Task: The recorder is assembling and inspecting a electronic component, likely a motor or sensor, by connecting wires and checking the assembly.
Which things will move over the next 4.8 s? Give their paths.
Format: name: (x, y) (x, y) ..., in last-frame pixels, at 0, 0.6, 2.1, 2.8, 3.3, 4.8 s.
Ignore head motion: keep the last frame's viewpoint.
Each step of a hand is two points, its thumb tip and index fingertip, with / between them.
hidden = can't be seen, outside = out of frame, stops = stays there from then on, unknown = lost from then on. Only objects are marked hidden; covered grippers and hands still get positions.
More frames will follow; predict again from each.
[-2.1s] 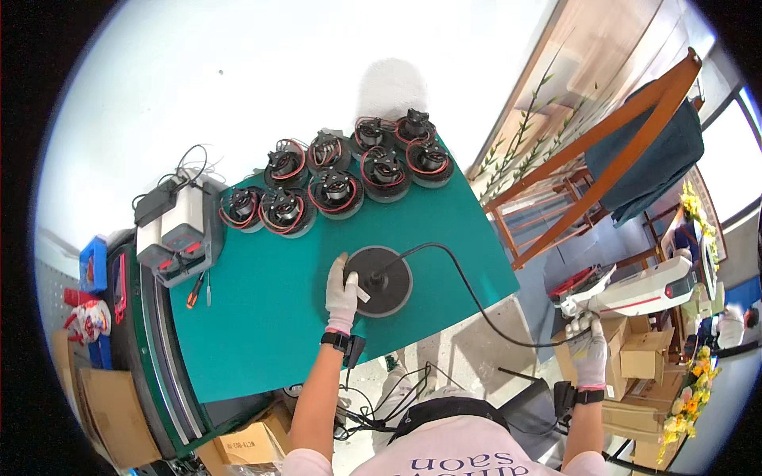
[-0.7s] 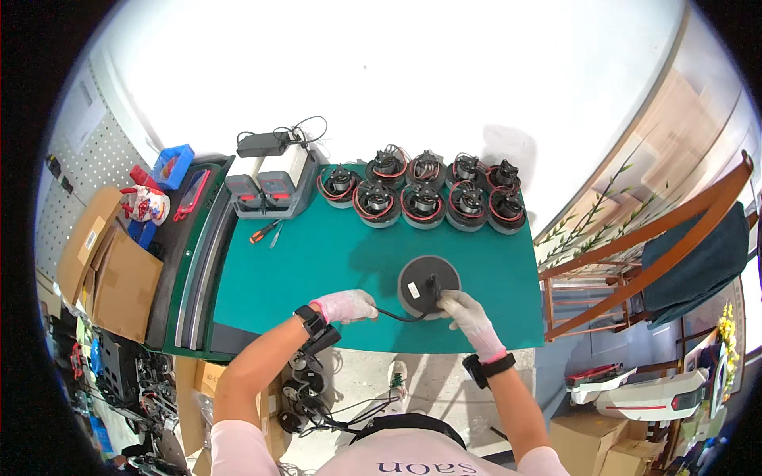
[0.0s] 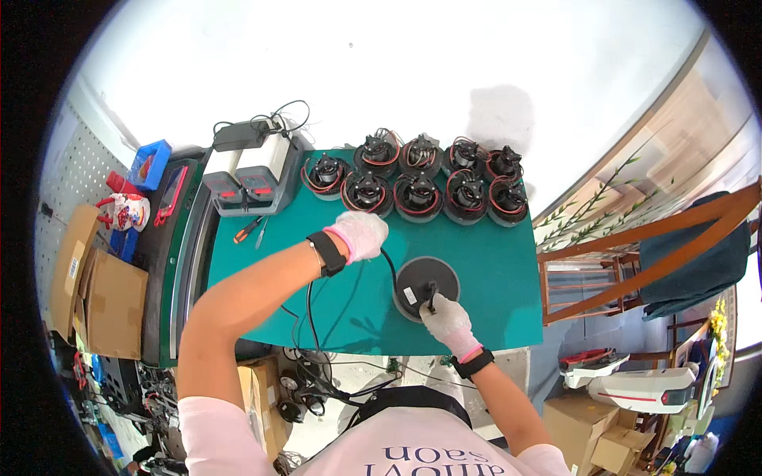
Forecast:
left hand: (374, 252)/(366, 244) (467, 278)/(451, 291) (439, 292)/(443, 288) (459, 292)/(455, 289) (461, 269)/(456, 278) (414, 377)/(408, 362)
right hand: (424, 306)/(434, 309) (419, 317)/(417, 308) (438, 320)/(447, 309) (472, 291)/(461, 294) (477, 320)/(471, 312) (488, 281)/(478, 289)

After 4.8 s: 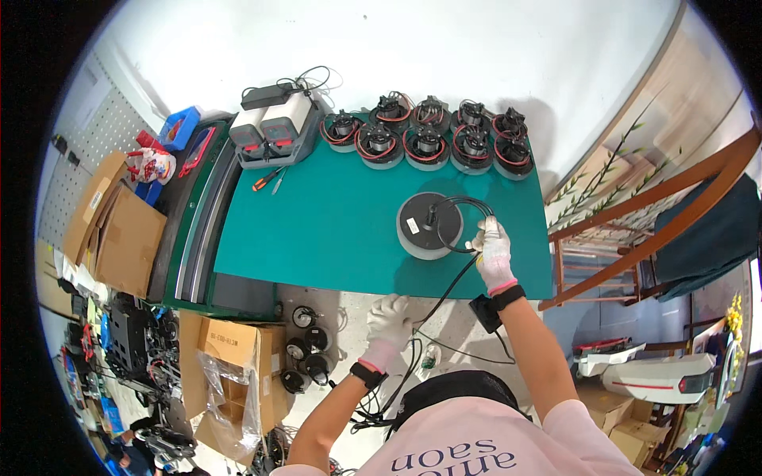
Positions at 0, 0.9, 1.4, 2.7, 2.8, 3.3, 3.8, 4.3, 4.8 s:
left hand: (414, 319)/(410, 303) (391, 214)/(398, 221) (414, 169)/(417, 177) (489, 203)/(467, 215) (490, 208)/(461, 213) (494, 187)/(480, 191) (463, 225)/(465, 225) (463, 224)/(466, 226) (437, 222)/(433, 236)
right hand: (490, 215)/(481, 225) (481, 226)/(472, 235) (486, 226)/(473, 226) (466, 225)/(479, 214) (472, 224)/(484, 215) (474, 222)/(468, 230) (471, 219)/(467, 233) (471, 212)/(471, 203) (470, 224)/(460, 197)

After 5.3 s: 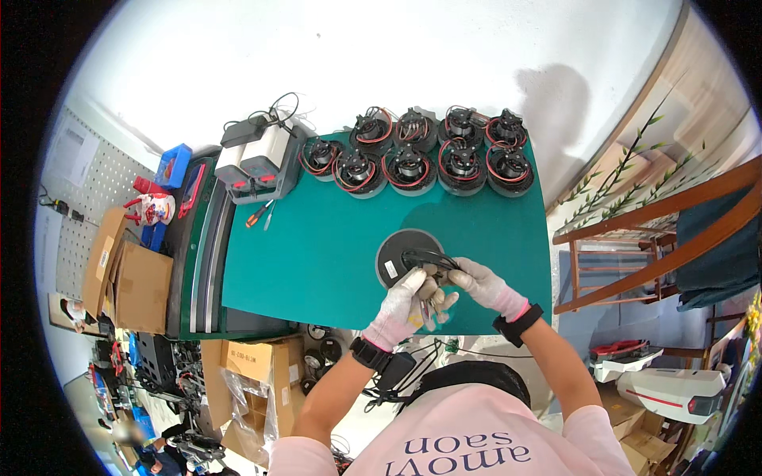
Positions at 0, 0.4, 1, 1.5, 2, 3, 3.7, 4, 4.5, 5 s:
black hub motor wheel with grey tire and cable: (410, 261) (409, 265) (403, 261) (405, 255) (404, 255) (595, 315) (535, 301) (515, 280) (504, 266) (500, 269)
left hand: (422, 275)/(433, 283) (448, 310)/(453, 306) (412, 309)/(414, 300) (422, 275)/(421, 256) (392, 267)/(389, 244) (536, 282)/(522, 260) (523, 266)/(517, 227) (526, 266)/(513, 236) (511, 281)/(504, 243) (510, 276)/(501, 235)
right hand: (454, 277)/(442, 265) (443, 312)/(431, 287) (425, 252)/(418, 268) (417, 259)/(417, 281) (412, 262)/(422, 287) (593, 339)/(589, 363) (536, 309)/(533, 320) (514, 287)/(511, 292) (502, 269)/(498, 278) (498, 272)/(494, 281)

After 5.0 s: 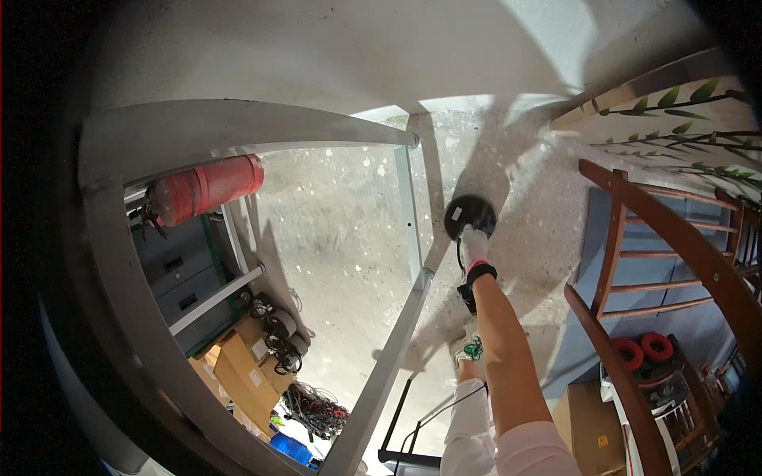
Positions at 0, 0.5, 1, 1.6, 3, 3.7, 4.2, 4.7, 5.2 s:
black hub motor wheel with grey tire and cable: (288, 353) (288, 353) (288, 353) (288, 353) (288, 353) (302, 347) (317, 391) outside outside
left hand: outside/(227, 446) outside/(222, 447) outside/(219, 449) outside/(276, 466) (311, 414)/(315, 412) (318, 423)/(322, 422) (306, 412)/(310, 407) outside/(270, 461) outside/(238, 469)
right hand: (466, 224)/(462, 237) (465, 222)/(464, 234) (485, 249)/(489, 245) (561, 345)/(559, 337) (302, 362)/(306, 357) (306, 351)/(313, 351) (323, 392)/(326, 394) outside outside

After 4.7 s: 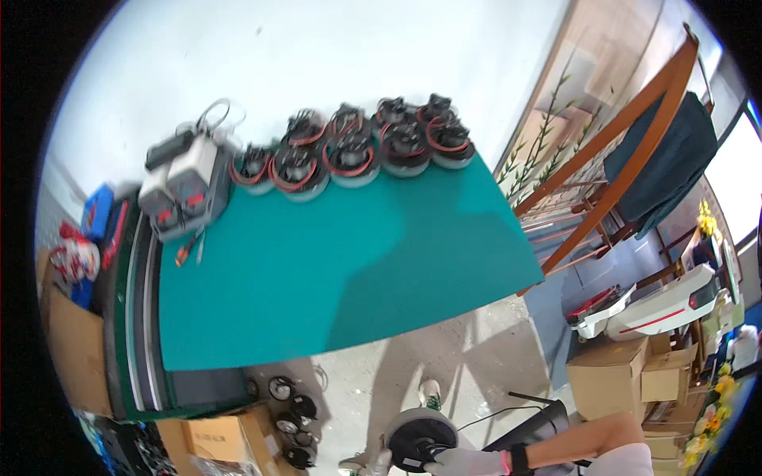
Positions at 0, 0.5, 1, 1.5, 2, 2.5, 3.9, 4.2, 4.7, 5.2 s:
black hub motor wheel with grey tire and cable: (421, 440) (454, 337) (422, 238) (417, 246) (414, 248) (415, 240) (425, 245) stops
left hand: (407, 447)/(401, 432) (428, 359)/(417, 342) (409, 265)/(397, 277) (406, 274)/(391, 284) (394, 270)/(391, 275) (381, 233)/(366, 227) (433, 218)/(430, 207) (432, 216)/(430, 204) (434, 217)/(433, 207) (423, 228)/(423, 213)
right hand: (425, 472)/(437, 475) (489, 369)/(507, 375) (434, 225)/(453, 253) (429, 234)/(448, 252) (418, 233)/(444, 255) (499, 187)/(484, 192) (468, 218)/(470, 186) (464, 211)/(457, 186) (462, 216)/(448, 208) (466, 225)/(447, 210)

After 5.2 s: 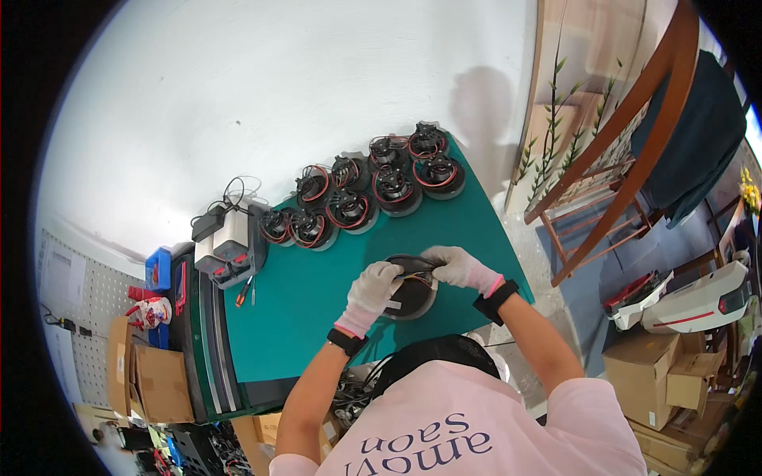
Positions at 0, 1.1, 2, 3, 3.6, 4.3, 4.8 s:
black hub motor wheel with grey tire and cable: (407, 290) (404, 286) (400, 290) (404, 288) (427, 331) (399, 302) (401, 290)
left hand: (400, 282)/(398, 270) (356, 242)/(358, 240) (440, 210)/(447, 198) (440, 287)/(422, 285) (438, 268)/(420, 269) (451, 276)/(433, 273) (387, 283)/(383, 261)
right hand: (433, 277)/(421, 262) (440, 285)/(438, 270) (457, 226)/(448, 206) (658, 367)/(660, 358) (662, 463)/(663, 455) (664, 462)/(671, 452) (702, 368)/(703, 360)

